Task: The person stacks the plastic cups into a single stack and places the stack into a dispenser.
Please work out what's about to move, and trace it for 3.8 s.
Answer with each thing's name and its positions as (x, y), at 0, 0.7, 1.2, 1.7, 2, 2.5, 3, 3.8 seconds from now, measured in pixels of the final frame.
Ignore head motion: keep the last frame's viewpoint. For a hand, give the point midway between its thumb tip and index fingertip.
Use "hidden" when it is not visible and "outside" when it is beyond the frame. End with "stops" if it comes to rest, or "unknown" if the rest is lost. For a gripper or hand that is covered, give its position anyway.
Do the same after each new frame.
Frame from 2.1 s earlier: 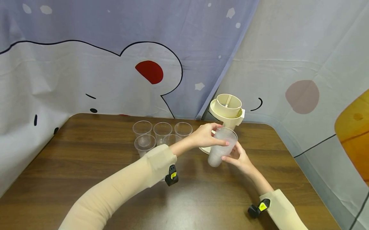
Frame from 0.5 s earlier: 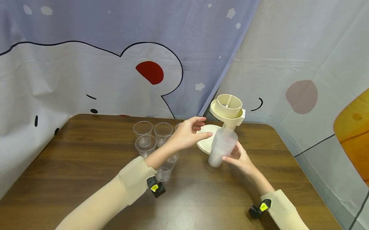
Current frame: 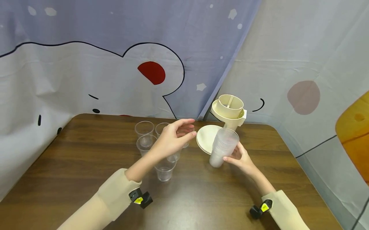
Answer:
left hand: (195, 127) (174, 136) (169, 147) (167, 153) (166, 157) (166, 161) (167, 163) (168, 164)

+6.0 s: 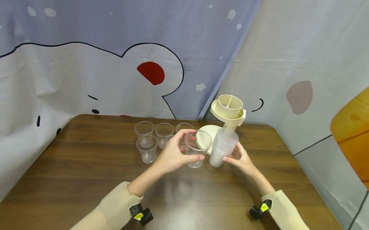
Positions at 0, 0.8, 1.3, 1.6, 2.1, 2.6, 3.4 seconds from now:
clear plastic cup: (197, 148) (205, 138) (209, 134) (212, 132) (216, 129) (221, 125) (226, 125)
left hand: (199, 144) (207, 133) (211, 128) (214, 126) (217, 122) (223, 119) (227, 119)

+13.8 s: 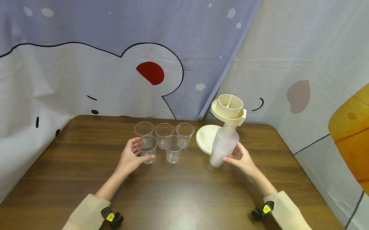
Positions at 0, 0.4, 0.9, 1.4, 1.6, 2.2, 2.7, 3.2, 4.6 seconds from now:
clear plastic cup: (147, 149) (147, 150) (147, 150) (146, 149) (147, 148) (151, 142) (157, 138) (166, 133) (194, 127)
left hand: (147, 146) (148, 146) (147, 145) (146, 143) (147, 142) (151, 136) (158, 132) (167, 128) (193, 123)

